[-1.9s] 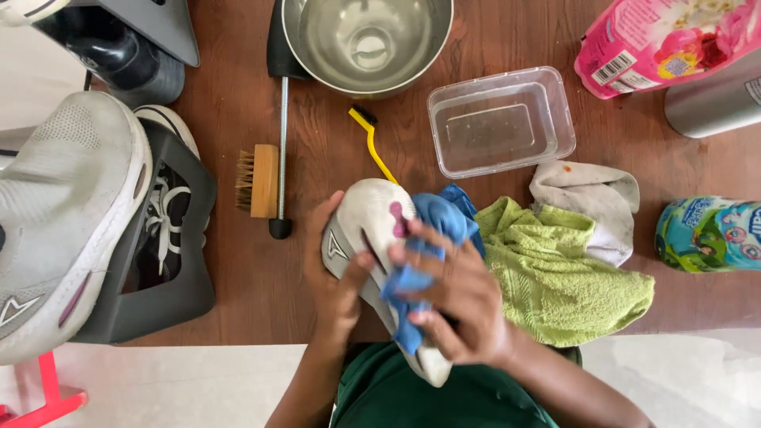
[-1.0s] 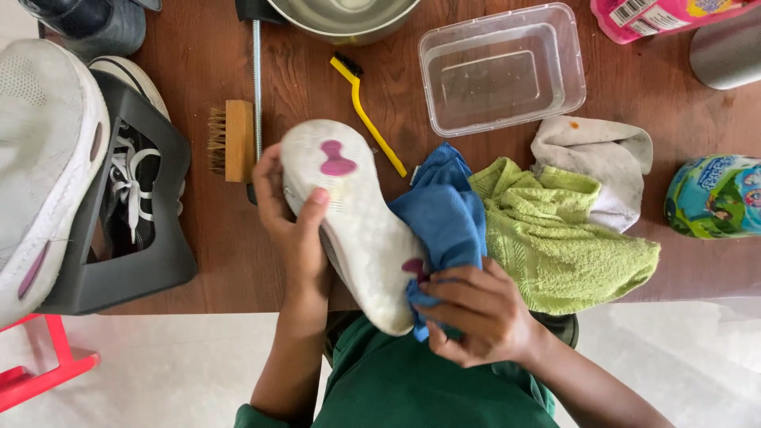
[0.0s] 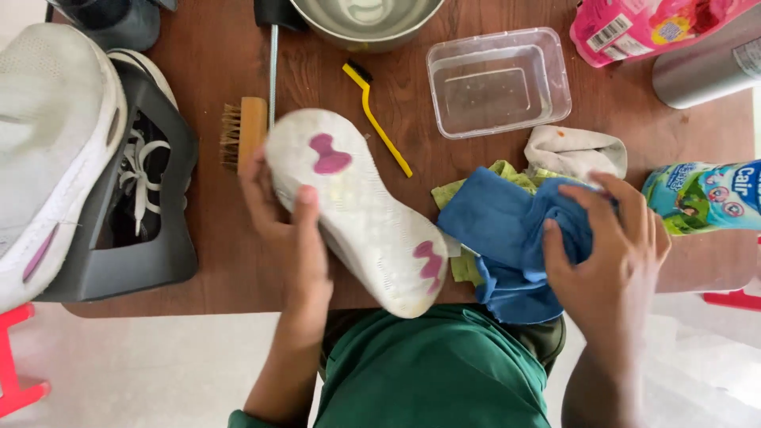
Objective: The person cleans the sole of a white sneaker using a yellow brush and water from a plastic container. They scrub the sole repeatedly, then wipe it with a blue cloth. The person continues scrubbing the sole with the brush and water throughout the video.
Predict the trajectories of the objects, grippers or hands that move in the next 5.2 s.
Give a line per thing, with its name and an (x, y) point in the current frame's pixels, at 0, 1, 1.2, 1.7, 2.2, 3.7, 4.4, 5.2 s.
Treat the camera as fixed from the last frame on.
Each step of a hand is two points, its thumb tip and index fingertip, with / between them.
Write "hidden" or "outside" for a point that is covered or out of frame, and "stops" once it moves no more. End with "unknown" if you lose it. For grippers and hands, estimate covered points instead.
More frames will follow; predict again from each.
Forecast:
white sneaker with purple sole patches: (359, 214) (394, 217) (389, 218) (399, 215) (395, 216) (428, 144) (429, 151) (416, 203)
blue cloth: (518, 241) (538, 225) stops
yellow brush with black bristles: (375, 122) (375, 122) (375, 128) (423, 74) (417, 106) (547, 68) (550, 69) (547, 74)
left hand: (311, 190)/(267, 151) (327, 184)/(303, 158) (325, 185)/(299, 159) (347, 191)/(307, 155) (334, 187)/(303, 147) (399, 87)/(442, 95) (406, 97)/(442, 101) (424, 129)/(451, 134)
right hand: (560, 220)/(571, 192) (395, 169)/(404, 141) (406, 165)/(413, 154) (441, 139)/(432, 136) (458, 114)/(445, 121) (573, 38)/(583, 58) (598, 20)/(599, 67) (570, 34)/(588, 75)

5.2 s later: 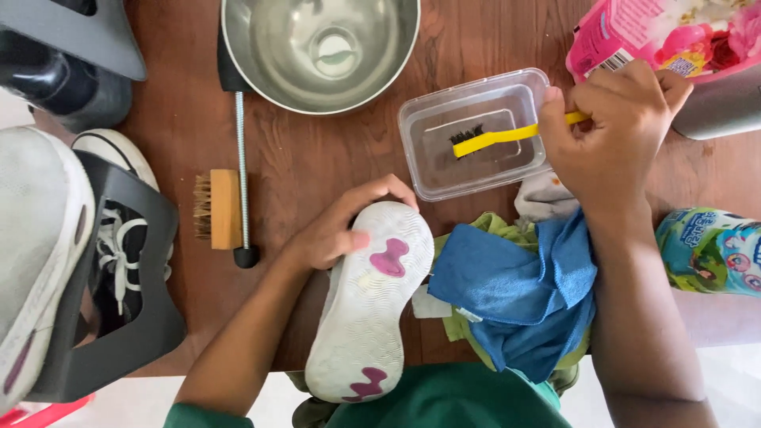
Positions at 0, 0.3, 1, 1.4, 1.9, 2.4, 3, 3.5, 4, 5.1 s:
white sneaker with purple sole patches: (369, 306) (368, 310) (367, 307) (366, 306) (369, 306) (370, 305) (367, 309) (363, 312) (364, 312) (347, 311)
yellow brush with black bristles: (526, 131) (527, 135) (429, 205) (415, 238) (431, 220) (445, 191) (436, 190) (392, 275) (438, 197) (382, 292)
left hand: (370, 232)/(414, 213) (368, 205)/(424, 219) (374, 203)/(414, 209) (374, 204)/(419, 215) (374, 203)/(418, 216) (373, 204)/(418, 219) (366, 205)/(416, 218) stops
right hand: (551, 83)/(574, 128) (561, 87)/(584, 140) (437, 141)/(470, 176) (422, 166)/(465, 201) (440, 153)/(479, 191) (447, 142)/(482, 177) (438, 144)/(483, 180) (398, 208)/(439, 225) (443, 145)/(482, 180) (397, 216)/(439, 244)

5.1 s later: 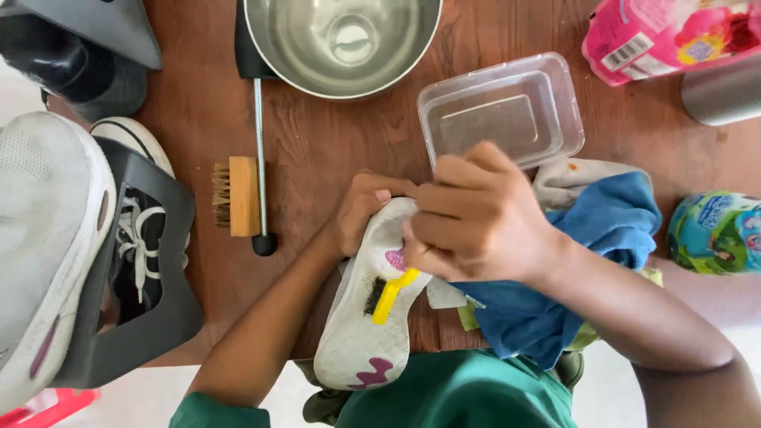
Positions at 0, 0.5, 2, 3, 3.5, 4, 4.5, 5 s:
yellow brush with black bristles: (411, 273) (460, 180) (420, 244) (419, 258) (450, 192) (443, 196) (434, 213) (445, 185)
right hand: (427, 197)/(466, 226) (460, 132)/(506, 169) (429, 187)/(472, 215) (451, 196)/(482, 238) (464, 131)/(499, 171) (448, 143)/(491, 180) (441, 141)/(489, 177) (434, 147)/(484, 163)

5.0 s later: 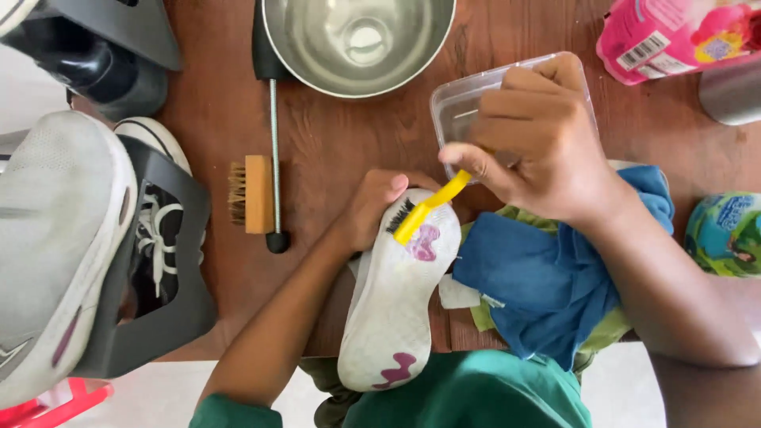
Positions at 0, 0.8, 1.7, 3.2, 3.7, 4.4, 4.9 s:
white sneaker with purple sole patches: (394, 291) (407, 288) (438, 259) (403, 267) (410, 269) (407, 276) (406, 278)
yellow brush with black bristles: (459, 181) (549, 130) (568, 119) (479, 169) (478, 166) (453, 205) (464, 184)
left hand: (399, 184)/(442, 200) (403, 203)/(441, 191) (409, 179)/(444, 169) (384, 175)/(437, 183) (392, 178)/(439, 182) (387, 180)/(420, 180) (385, 181)/(422, 181)
right hand: (449, 143)/(498, 159) (569, 109)/(578, 134) (579, 92)/(594, 117) (481, 126)/(515, 161) (472, 167)/(495, 158) (428, 191)/(471, 192) (437, 176)/(474, 183)

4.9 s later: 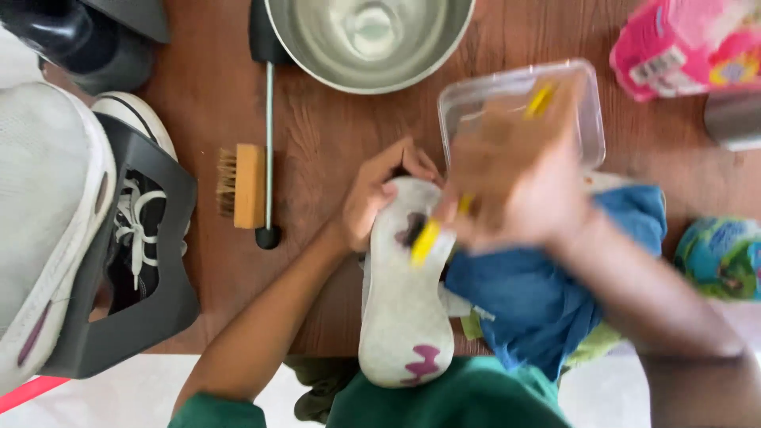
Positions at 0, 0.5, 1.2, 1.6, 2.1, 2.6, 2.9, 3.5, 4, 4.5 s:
white sneaker with purple sole patches: (405, 284) (409, 281) (408, 282) (410, 282) (412, 282) (408, 285) (410, 284) (414, 282) (428, 280) (440, 272)
yellow brush with black bristles: (473, 190) (484, 163) (450, 217) (485, 163) (476, 179) (452, 225) (451, 225) (564, 126) (575, 147) (577, 126)
left hand: (391, 183)/(427, 182) (396, 182)/(427, 180) (399, 182)/(426, 183) (400, 180)/(425, 181) (398, 180)/(425, 181) (398, 183)/(423, 183) (400, 183)/(425, 182) (400, 182)/(424, 180) (417, 184)/(451, 178) (425, 172)/(456, 177)
right hand: (445, 180)/(483, 189) (452, 164)/(494, 178) (435, 199)/(460, 213) (455, 168)/(485, 176) (446, 181)/(475, 193) (438, 202)/(465, 212) (439, 204)/(463, 216) (575, 58)/(607, 106) (607, 94)/(640, 151) (580, 100)/(591, 128)

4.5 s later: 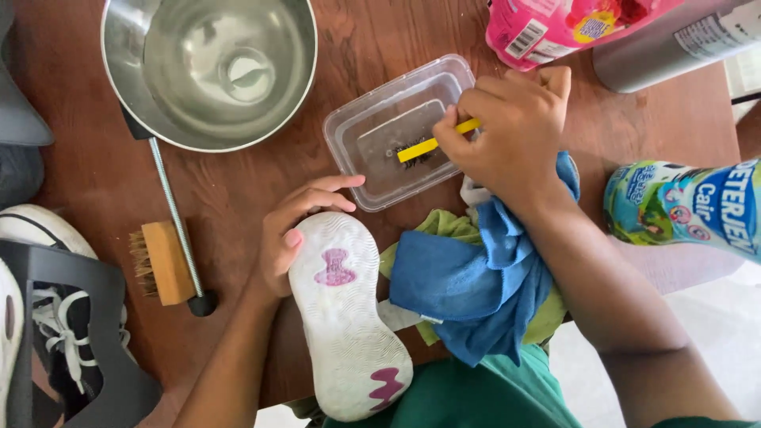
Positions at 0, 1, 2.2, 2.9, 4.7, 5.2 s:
white sneaker with purple sole patches: (346, 316) (344, 313) (320, 333) (326, 325) (311, 333) (318, 334)
yellow brush with black bristles: (461, 128) (468, 128) (352, 229) (357, 213) (354, 254) (365, 198)
left hand: (295, 229)/(352, 211) (276, 266)/(352, 214) (274, 253)/(333, 219) (294, 241)/(340, 218) (265, 245)/(336, 225) (273, 243)/(333, 217)
right hand: (455, 104)/(474, 127) (462, 103)/(480, 131) (312, 218)/(351, 235) (318, 215)/(349, 234) (341, 247)/(372, 265) (313, 223)/(359, 233)

